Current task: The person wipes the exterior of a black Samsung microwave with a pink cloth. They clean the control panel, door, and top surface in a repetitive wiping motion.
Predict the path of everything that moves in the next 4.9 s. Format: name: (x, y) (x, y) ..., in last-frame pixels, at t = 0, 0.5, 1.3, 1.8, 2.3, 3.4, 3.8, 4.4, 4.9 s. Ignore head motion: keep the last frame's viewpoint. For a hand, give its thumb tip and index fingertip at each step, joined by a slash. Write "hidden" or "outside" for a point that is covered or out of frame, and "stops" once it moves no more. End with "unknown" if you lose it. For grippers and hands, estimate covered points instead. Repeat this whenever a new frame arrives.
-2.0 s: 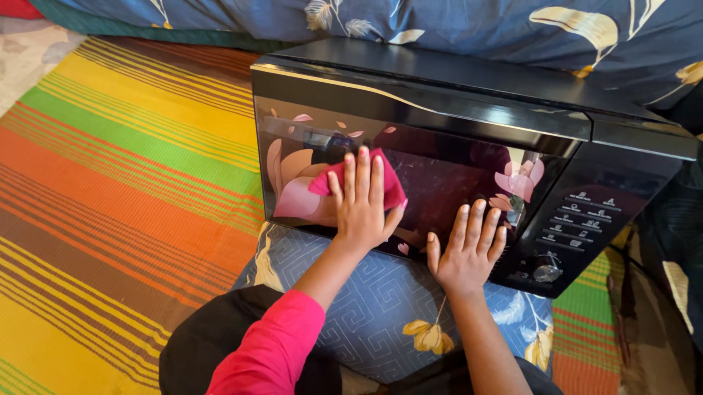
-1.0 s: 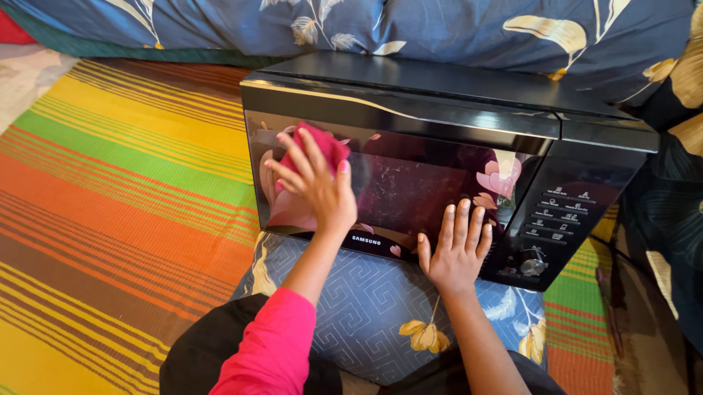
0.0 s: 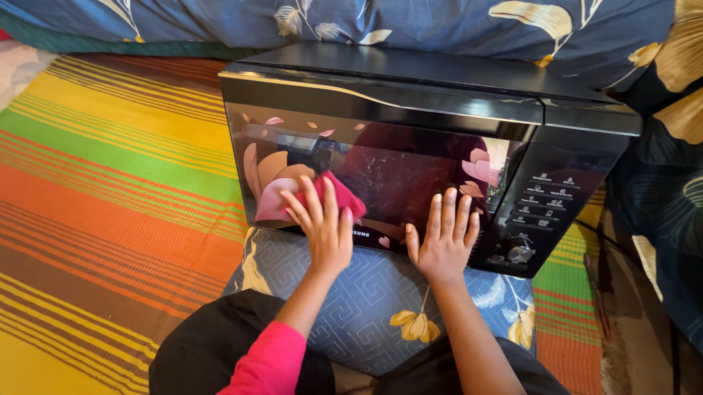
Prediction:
pink cloth: (328, 201) (373, 135) (360, 225) (410, 147) (432, 224) (479, 155) (462, 212) (472, 221) (513, 189)
left hand: (349, 212)/(328, 180) (404, 153)/(388, 111) (383, 244)/(386, 212) (443, 165)/(435, 121) (449, 246)/(465, 217) (504, 183)/(527, 142) (479, 237)/(499, 208) (489, 248)/(514, 219) (526, 213)/(563, 184)
right hand: (412, 222)/(440, 196) (401, 232)/(440, 195) (404, 252)/(450, 208) (408, 256)/(460, 213) (535, 232)/(571, 210) (557, 222)/(535, 218) (568, 225)/(544, 221) (649, 249)/(611, 239) (647, 242)/(611, 234)

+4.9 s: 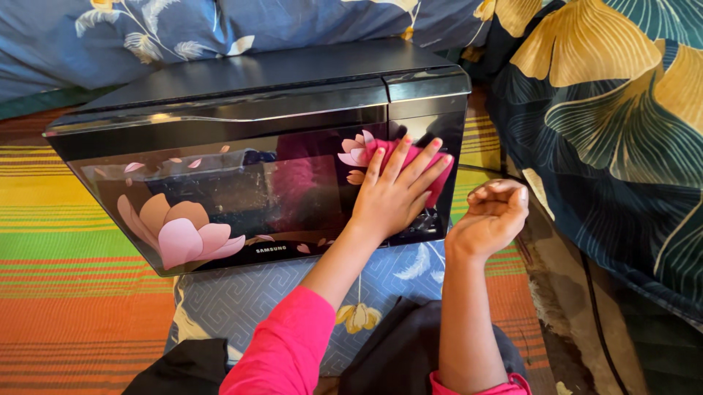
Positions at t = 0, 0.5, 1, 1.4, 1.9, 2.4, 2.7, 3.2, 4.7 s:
pink cloth: (409, 170) (436, 136) (425, 171) (419, 190) (420, 189) (418, 140) (406, 134) (368, 144) (236, 158)
left hand: (428, 190)/(447, 156) (458, 161)/(475, 117) (449, 192)/(456, 158) (442, 215)/(451, 179) (436, 221)/(444, 179) (439, 173)/(448, 126) (426, 167)/(436, 119) (390, 178)/(396, 131) (273, 183)/(254, 140)
right hand: (526, 193)/(498, 192) (487, 176)/(481, 173) (441, 180)/(456, 160) (455, 179)/(466, 163) (464, 181)/(471, 164) (461, 180)/(463, 165) (455, 179)/(458, 164) (438, 183)/(445, 168) (382, 197)/(421, 160)

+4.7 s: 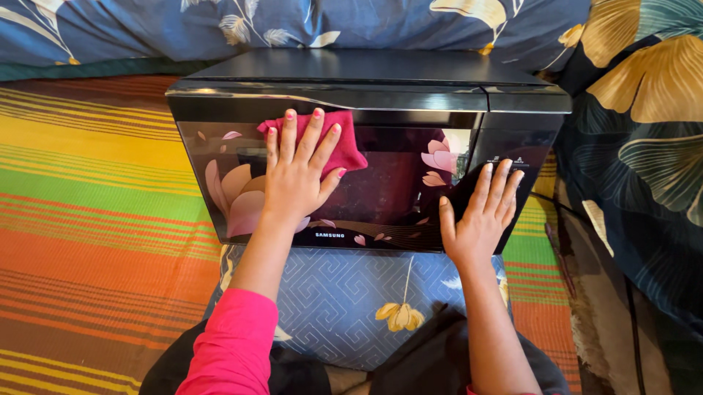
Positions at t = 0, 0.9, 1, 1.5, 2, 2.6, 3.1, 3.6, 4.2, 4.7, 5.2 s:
pink cloth: (315, 140) (273, 140) (269, 142) (265, 194) (333, 218) (383, 224) (347, 164) (333, 218) (345, 164) (254, 155) (257, 211)
left hand: (343, 169)/(337, 126) (306, 165)/(284, 122) (302, 164)/(274, 124) (298, 196)/(261, 171) (364, 227)/(331, 204) (403, 246)/(409, 217) (371, 190)/(377, 152) (358, 240)/(350, 207) (381, 186)/(356, 143) (287, 160)/(238, 133) (290, 215)/(238, 201)

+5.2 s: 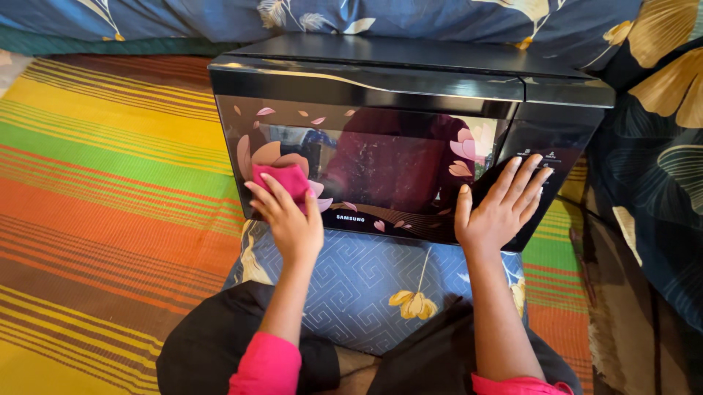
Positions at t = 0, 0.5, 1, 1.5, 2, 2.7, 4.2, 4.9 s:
pink cloth: (281, 183) (368, 204) (451, 198) (459, 214) (464, 197) (516, 190) (549, 181) (520, 233)
left hand: (311, 191)/(264, 172) (385, 220)/(347, 194) (419, 231)/(419, 198) (451, 154)/(451, 110) (472, 123)/(455, 73) (465, 125)/(456, 72) stops
right hand: (466, 183)/(518, 159) (465, 183)/(519, 158) (438, 203)/(462, 183) (421, 230)/(438, 208) (445, 195)/(462, 185) (490, 186)/(516, 177) (531, 192)/(541, 177) (513, 228)/(524, 220)

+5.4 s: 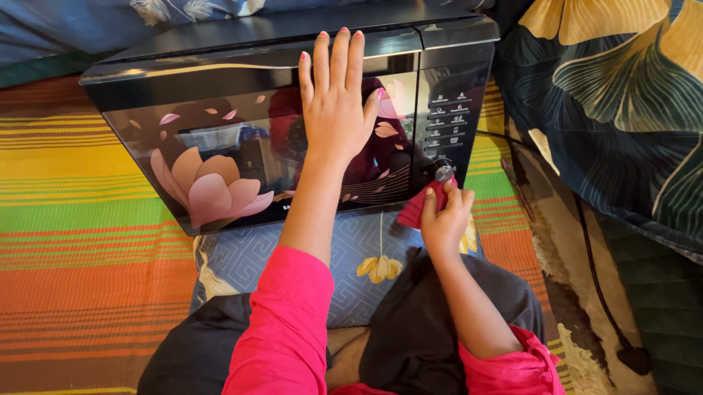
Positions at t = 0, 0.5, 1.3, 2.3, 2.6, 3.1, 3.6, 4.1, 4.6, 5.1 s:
pink cloth: (426, 203) (415, 164) (423, 201) (438, 181) (440, 161) (453, 133) (492, 86) (474, 38) (386, 47) (271, 59)
left hand: (379, 93)/(356, 35) (379, 98)/(355, 36) (379, 97)/(353, 37) (373, 94)/(351, 38) (373, 92)/(351, 39) (371, 93)/(350, 39) (373, 92)/(354, 40) (348, 157)/(335, 103) (300, 253)/(277, 213) (316, 260)/(296, 221)
right hand: (430, 191)/(445, 185) (406, 180)/(408, 160) (429, 211)/(416, 205) (434, 183)/(439, 162) (437, 161)/(444, 146) (435, 147)/(453, 119) (476, 107)/(503, 70) (448, 21)/(453, 12) (352, 41)/(356, 31) (233, 64)/(242, 44)

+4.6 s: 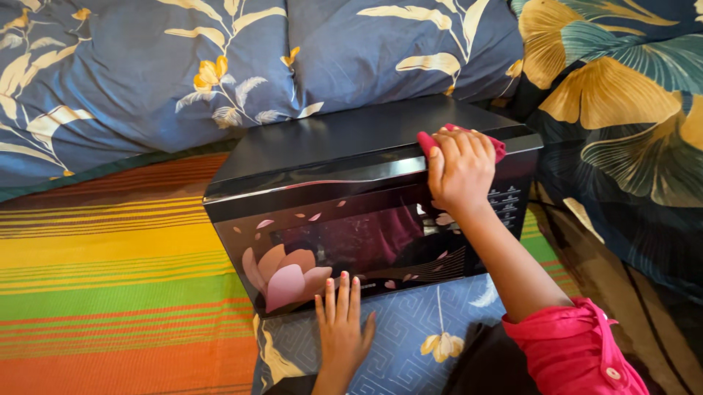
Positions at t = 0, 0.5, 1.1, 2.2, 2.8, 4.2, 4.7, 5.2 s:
pink cloth: (461, 148) (368, 161) (325, 164) (512, 136) (386, 157) (294, 222) (355, 192) (417, 190)
left hand: (374, 314)/(354, 279) (385, 319)/(366, 284) (381, 313)/(367, 281) (344, 300)/(332, 278) (351, 303)/(329, 275) (354, 308)/(334, 276) stops
right hand: (434, 145)/(434, 136) (338, 167)/(344, 150) (298, 180)/(306, 156) (495, 134)/(495, 126) (358, 162)/(366, 147) (284, 255)/(264, 224) (336, 222)/(331, 186) (391, 214)/(402, 179)

